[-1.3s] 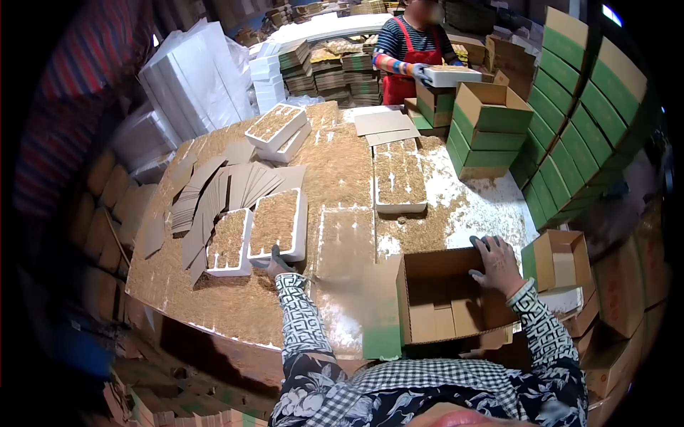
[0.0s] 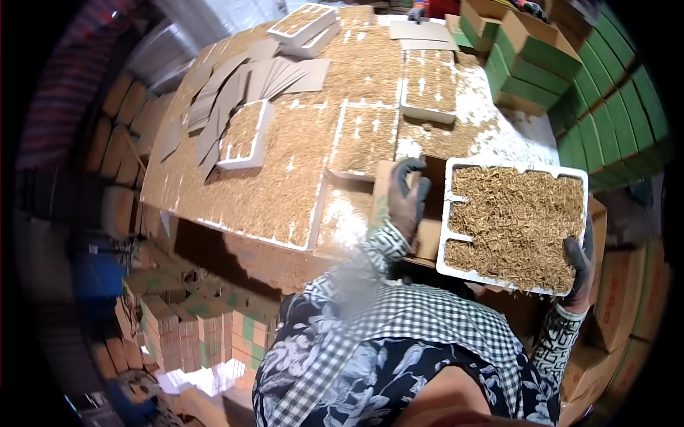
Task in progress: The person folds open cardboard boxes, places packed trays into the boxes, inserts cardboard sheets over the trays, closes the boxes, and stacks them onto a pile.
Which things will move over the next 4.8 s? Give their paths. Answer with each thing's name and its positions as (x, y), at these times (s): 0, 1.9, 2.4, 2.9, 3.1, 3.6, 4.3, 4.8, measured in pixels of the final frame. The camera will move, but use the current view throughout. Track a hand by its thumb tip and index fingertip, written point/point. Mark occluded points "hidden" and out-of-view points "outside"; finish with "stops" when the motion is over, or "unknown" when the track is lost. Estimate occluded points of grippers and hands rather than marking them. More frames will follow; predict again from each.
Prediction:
green and brown cardboard box: (433, 216) (468, 221) (468, 221) (468, 221) (468, 221) (466, 224) (496, 215) (514, 240)
white foam tray of husks: (513, 226) (484, 226) (484, 226) (484, 226) (484, 226) hidden hidden hidden
flat cardboard sheet: (307, 76) (340, 100) (446, 146) (381, 79) (473, 185) (461, 220) hidden hidden
small printed leaflet: hidden hidden (526, 245) (557, 212) hidden hidden hidden hidden
left hand: (426, 178)/(419, 162) (312, 104)/(308, 96) (414, 178)/(426, 157) (376, 152)/(367, 139) (433, 222)/(435, 211) (421, 263)/(431, 258) (507, 303)/(513, 300) (501, 352)/(505, 350)
right hand: (574, 240)/(578, 205) (565, 239)/(579, 225) (525, 251)/(529, 253) (554, 235)/(556, 226) (536, 218)/(538, 204) (469, 253)/(474, 224) (490, 235)/(504, 221) (499, 268)/(515, 259)

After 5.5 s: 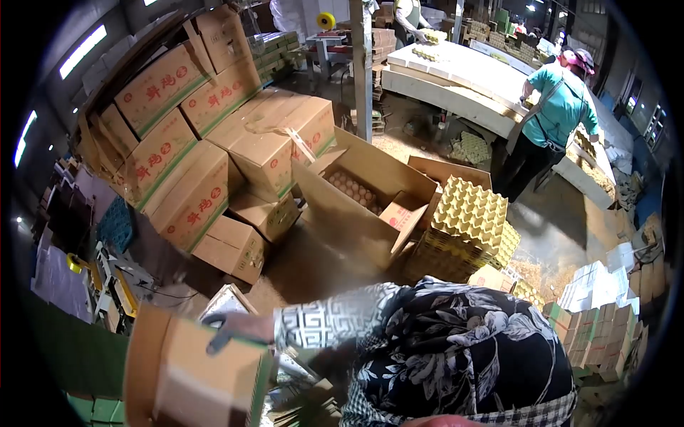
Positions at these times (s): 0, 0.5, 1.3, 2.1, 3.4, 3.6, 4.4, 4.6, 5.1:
green and brown cardboard box: (198, 368) (197, 262) (216, 370) (212, 409) stops
left hand: (293, 380)/(285, 378) (258, 419)/(249, 420) (275, 413)/(261, 416) unknown
right hand: (214, 353)/(203, 334) (210, 254)/(206, 253) (191, 352)/(194, 349) outside outside outside outside outside outside

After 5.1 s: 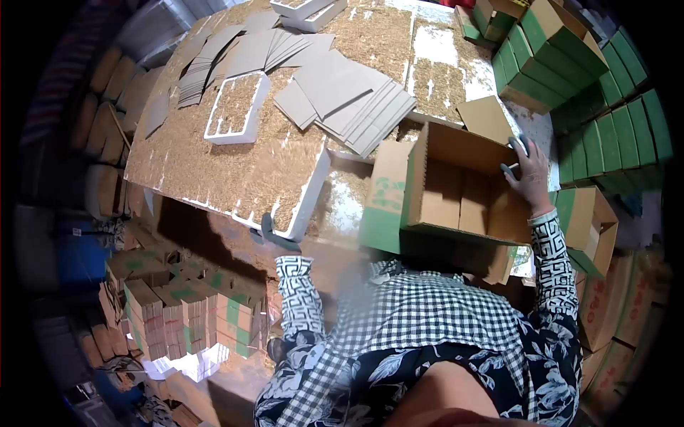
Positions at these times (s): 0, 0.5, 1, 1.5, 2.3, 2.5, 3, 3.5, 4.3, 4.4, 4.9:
green and brown cardboard box: (468, 192) (488, 227) (434, 232) (457, 190) (457, 190) (457, 190) (457, 190) (457, 190) (457, 190) (457, 190) (472, 196)
white foam tray of husks: (285, 187) (487, 130) (499, 200) (455, 196) (449, 190) (449, 190) (449, 190) (449, 190) hidden hidden hidden
flat cardboard sheet: (333, 83) (333, 83) (333, 83) (321, 78) (394, 107) (397, 112) (408, 118) (465, 120) (484, 192) (472, 188) (472, 198)
small printed leaflet: hidden hidden hidden hidden (518, 240) (517, 237) (527, 234) (481, 185) hidden hidden hidden
left hand: (268, 217)/(257, 213) (447, 130)/(448, 111) (409, 132)/(441, 142) (333, 103)/(300, 106) (384, 173)/(378, 157) (388, 182)/(377, 165) (396, 184)/(390, 170) (420, 173)/(422, 159) (465, 203)/(455, 189) (461, 207)/(453, 192) (421, 178)/(414, 154)
right hand: (508, 166)/(515, 141) (551, 165)/(537, 146) (552, 262)/(546, 235) (499, 205)/(515, 186) (523, 240)/(525, 240) (522, 243)/(527, 243) (533, 242)/(539, 237) (503, 185)/(500, 170) (535, 221)/(545, 215) (548, 206)/(553, 199) (517, 195)/(512, 185)

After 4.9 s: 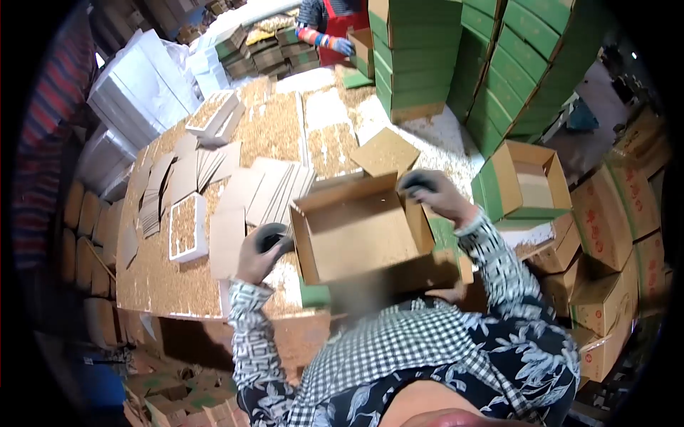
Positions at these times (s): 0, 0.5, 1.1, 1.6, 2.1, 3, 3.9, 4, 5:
green and brown cardboard box: (361, 233) (358, 243) (576, 169) (531, 169) stops
green and brown cardboard box: (442, 228) (442, 228) (442, 228) (405, 242) (349, 246) (378, 273) (338, 245) (342, 240) (363, 261)
white foam tray of husks: (187, 227) (187, 227) (187, 227) (187, 227) (187, 227) (187, 227) (187, 227) (187, 227) (365, 177)
flat cardboard sheet: (361, 235) (337, 246) hidden hidden hidden hidden hidden hidden hidden
left hand: (298, 241)/(291, 224) (328, 247)/(326, 246) (496, 228)/(499, 205) (405, 224)/(389, 210) (283, 234)/(287, 229) (343, 273)/(327, 249) (222, 247)/(218, 257) (200, 250)/(194, 265) (291, 216)/(294, 196)
right hand: (406, 208)/(397, 203) (392, 231)/(404, 207) (601, 188)/(597, 184) (589, 176)/(584, 165) (444, 190)/(447, 183) (450, 280)/(428, 246) (396, 204)/(392, 172) (397, 205)/(392, 172) (428, 163)/(410, 159)

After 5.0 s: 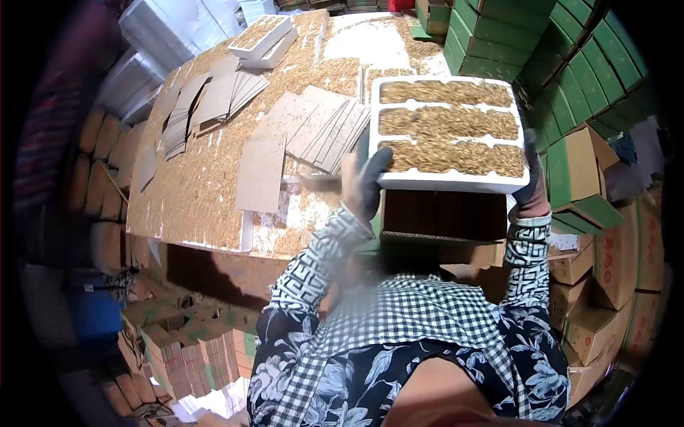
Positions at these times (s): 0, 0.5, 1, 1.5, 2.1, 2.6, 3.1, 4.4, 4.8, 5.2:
green and brown cardboard box: (444, 219) (428, 231) (436, 195) (436, 195) (436, 195) (436, 195) (420, 198) (603, 170) stops
green and brown cardboard box: (355, 195) (355, 195) (355, 195) (355, 195) (355, 195) (355, 195) (355, 195) (433, 192) (441, 194) (472, 197)
white foam tray of husks: (449, 130) (440, 194) (459, 192) (459, 192) (459, 192) hidden hidden hidden hidden hidden
flat cardboard sheet: (261, 173) (261, 173) (269, 165) (330, 129) (435, 171) (433, 199) hidden hidden hidden hidden
small printed leaflet: hidden hidden hidden (516, 200) (519, 175) hidden hidden hidden hidden hidden
left hand: (377, 152)/(377, 130) (364, 175)/(361, 168) (264, 182)/(243, 179) (317, 163)/(308, 156) (424, 214)/(432, 196) (427, 234)/(432, 218) (405, 211)/(390, 197) (382, 177)/(359, 173) (347, 168)/(356, 161) (341, 154)/(350, 137)
right hand: (528, 140)/(504, 128) (495, 199)/(496, 180) (523, 177)/(528, 165) (510, 205)/(518, 205) (514, 187)/(512, 173) (457, 212)/(459, 191) (469, 191)/(475, 174) (601, 217)/(600, 197) (522, 152)/(518, 152) (550, 172)/(548, 166)

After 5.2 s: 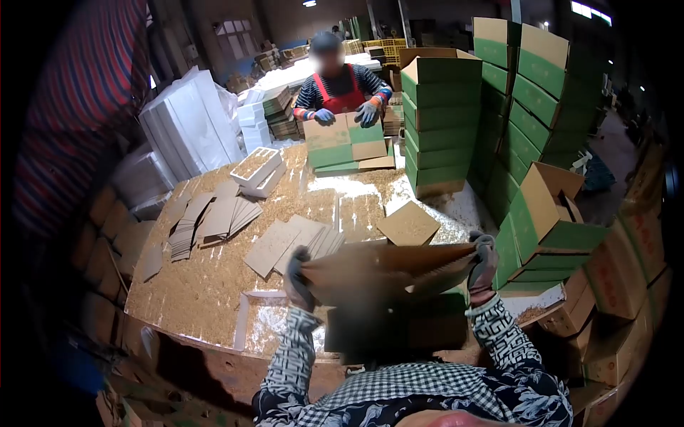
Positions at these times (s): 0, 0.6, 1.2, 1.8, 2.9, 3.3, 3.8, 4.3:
green and brown cardboard box: (390, 280) (392, 282) (367, 299) (416, 310) (399, 295) (394, 288) (403, 302) (404, 282)
white foam tray of husks: (217, 318) (217, 318) (217, 318) (217, 318) (234, 292) (318, 233) (413, 238) (407, 276)
left hand: (300, 263)/(309, 252) (346, 289)/(342, 288) (289, 271)/(312, 267) (359, 305)/(359, 298) (226, 301)/(215, 308) (272, 264)/(281, 257) (363, 285)/(349, 261) (332, 287)/(332, 276)
right hand: (472, 243)/(471, 240) (416, 250)/(427, 225) (428, 289)/(421, 275) (436, 259)/(436, 256) (421, 259)/(418, 237) (412, 237)/(409, 229) (461, 250)/(447, 244) (454, 280)/(460, 261)

